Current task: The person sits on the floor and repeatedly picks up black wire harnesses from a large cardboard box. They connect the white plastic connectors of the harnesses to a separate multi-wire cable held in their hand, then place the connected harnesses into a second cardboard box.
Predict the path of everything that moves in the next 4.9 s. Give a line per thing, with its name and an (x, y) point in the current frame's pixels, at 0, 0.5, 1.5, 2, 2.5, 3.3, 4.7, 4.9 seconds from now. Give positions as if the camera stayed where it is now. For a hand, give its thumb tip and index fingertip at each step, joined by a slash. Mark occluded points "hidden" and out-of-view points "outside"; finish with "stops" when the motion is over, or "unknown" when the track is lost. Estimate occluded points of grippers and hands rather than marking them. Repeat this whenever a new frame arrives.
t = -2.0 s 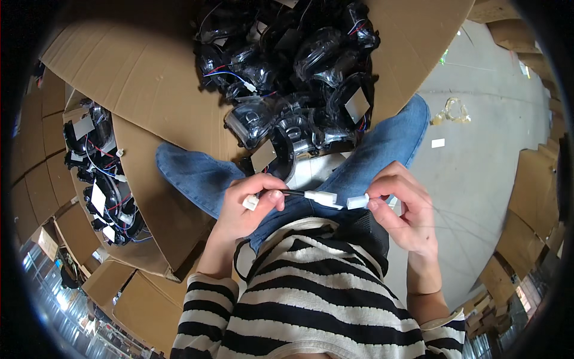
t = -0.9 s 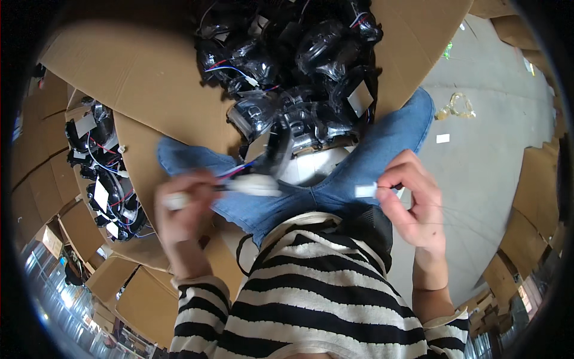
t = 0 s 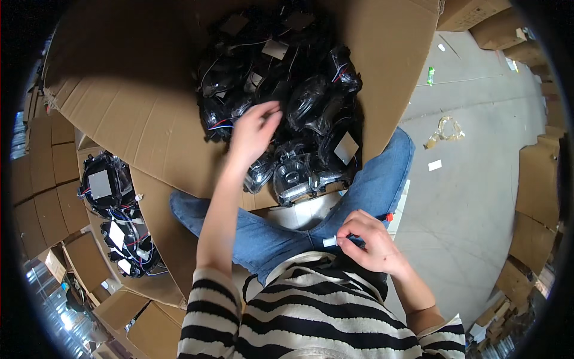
white test cable plug: (330, 241) (350, 227) (317, 255) (323, 252) (323, 258) (322, 233) (333, 258) (332, 258)
black lamp with wire harness: (274, 57) (273, 61) (265, 200) (285, 216) (271, 214) (276, 206) (285, 221) (292, 226)
left hand: (271, 115)/(270, 107) (308, 79)/(299, 78) (295, 228)/(304, 210) (300, 263)/(298, 260) (296, 263)/(288, 260) (296, 239)/(299, 243) (282, 241)/(286, 248) (286, 242)/(286, 253)
right hand: (344, 239)/(346, 238) (359, 227)/(360, 225) (331, 253)/(331, 249) (338, 251)/(336, 246) (338, 258)/(339, 254) (335, 232)/(336, 229) (347, 255)/(349, 250) (346, 258)/(347, 252)

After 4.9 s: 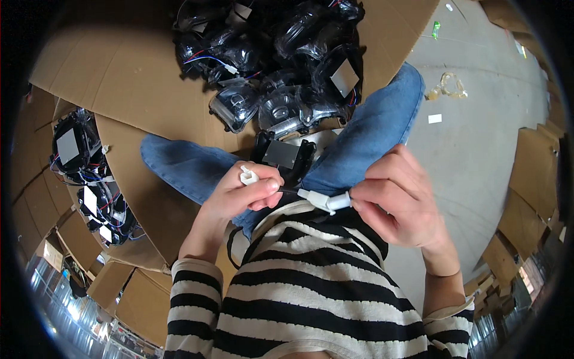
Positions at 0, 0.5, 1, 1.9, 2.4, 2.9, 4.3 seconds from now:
white test cable plug: (339, 202) (354, 171) (342, 180) (341, 160) (343, 162) (298, 186) (364, 182)
black lamp with wire harness: (283, 155) (263, 141) (46, 190) (54, 173) stops
black lamp with wire harness: outside outside outside outside outside (259, 120) (260, 132)
left hand: (275, 182)/(275, 197) (235, 179)/(240, 186) (22, 188)/(23, 189) outside outside (244, 102)/(254, 81) (271, 173)/(285, 167)
right hand: (357, 202)/(361, 193) (371, 171)/(375, 164) (357, 182)/(360, 177) (357, 163)/(358, 159) (356, 163)/(358, 160) (313, 186)/(313, 179) (379, 183)/(379, 181)

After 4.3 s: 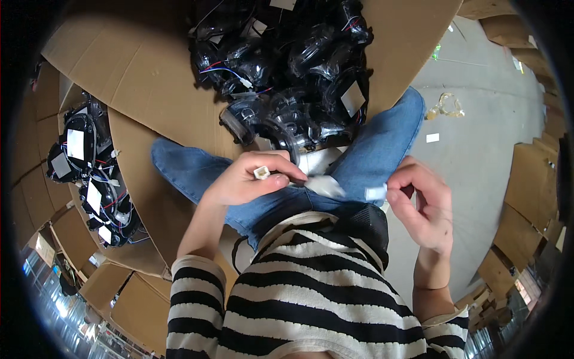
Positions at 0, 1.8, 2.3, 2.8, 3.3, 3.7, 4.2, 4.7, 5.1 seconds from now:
white test cable plug: (375, 193) (360, 188) (352, 172) (359, 158) (346, 172) (330, 197) (328, 200) (348, 187) (339, 197)
black lamp with wire harness: (276, 145) (35, 148) (63, 163) stops
black lamp with wire harness: (282, 7) (282, 7) (282, 7) (291, 13) (269, 43) (273, 69) (277, 137) (292, 138) (301, 156)
left hand: (289, 183)/(302, 178) (35, 148)/(38, 146) (241, 41)/(258, 45) (267, 18)/(278, 18) (246, 39)/(246, 38) (257, 50)/(265, 50) (279, 129)/(291, 110) (304, 206)/(313, 210) (304, 214)/(304, 218)
right hand: (388, 193)/(388, 191) (375, 188)/(374, 187) (367, 173)/(367, 171) (370, 160)/(369, 159) (360, 171)/(357, 168) (346, 197)/(346, 192) (344, 198)/(346, 195) (366, 181)/(367, 179) (355, 194)/(360, 191)

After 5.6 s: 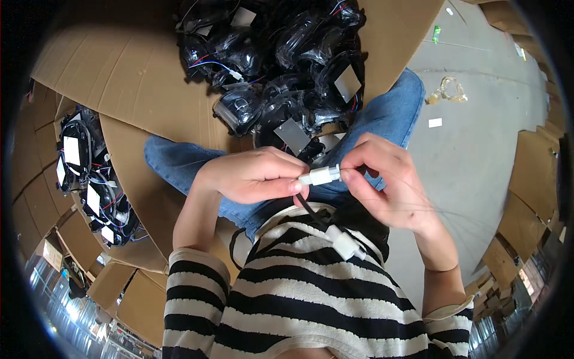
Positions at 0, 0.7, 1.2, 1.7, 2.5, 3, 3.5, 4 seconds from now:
white test cable plug: (332, 173) (367, 190) (353, 178) (346, 160) (375, 147) (350, 134) (334, 112) (322, 98)
black lamp with wire harness: (287, 137) (281, 126) (283, 118) (270, 109) hidden (40, 136) (61, 117) (72, 120)
left hand: (302, 186)/(300, 194) (283, 169)/(290, 165) (284, 164)/(289, 153) (277, 152)/(282, 143) unknown
right hand: (348, 174)/(352, 169) (381, 189)/(381, 188) (369, 184)/(365, 183) (365, 164)/(365, 167) (383, 149)/(383, 158) (364, 133)/(361, 142) (344, 110)/(344, 117) (334, 96)/(333, 102)

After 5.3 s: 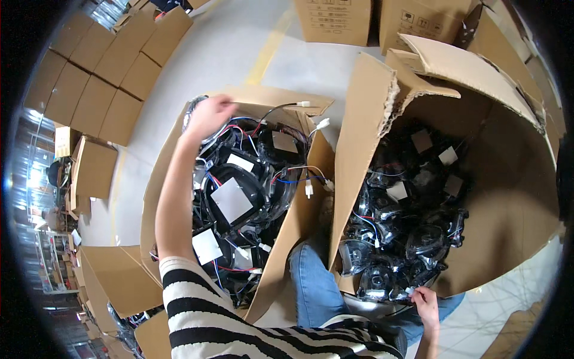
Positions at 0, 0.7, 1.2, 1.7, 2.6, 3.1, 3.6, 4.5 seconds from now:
white test cable plug: (410, 291) (411, 290) (408, 287) (406, 290) (413, 290) (421, 297) hidden hidden
black lamp with wire harness: (197, 115) (200, 121) (186, 127) (194, 150) stops
open cardboard box with flaps: (238, 206) (238, 206) (238, 206) (238, 206) (235, 208) (233, 211) (224, 225) (245, 209)
left hand: (234, 106)/(228, 99) (193, 129)/(193, 138) (178, 143)/(170, 130) (256, 108)/(245, 103) (322, 111)/(307, 110) (323, 103)/(300, 103) (135, 196)/(141, 202) (138, 241)/(142, 241)
right hand: (414, 293)/(410, 297) (416, 291)/(413, 295) (413, 289)/(411, 291) (410, 291)/(407, 295) (418, 292)/(414, 295) (426, 300)/(422, 305) (420, 292)/(420, 289) (406, 282)/(406, 282)

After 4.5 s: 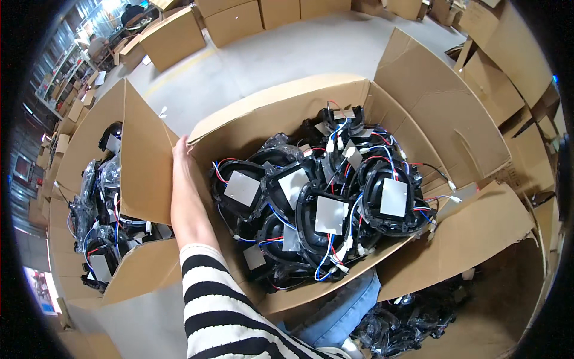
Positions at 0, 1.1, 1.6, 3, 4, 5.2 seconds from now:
black lamp with wire harness: hidden hidden hidden (413, 269) (412, 265) outside
open cardboard box with flaps: (309, 197) (306, 201) (315, 210) stops
left hand: (177, 137)/(178, 140) (176, 153)/(171, 147) (190, 262)/(189, 256) (301, 346)/(299, 343) (398, 275)/(401, 271) outside/(410, 353)
right hand: (395, 340)/(392, 341) (392, 356)/(388, 358) (399, 358)/outside outside outside outside

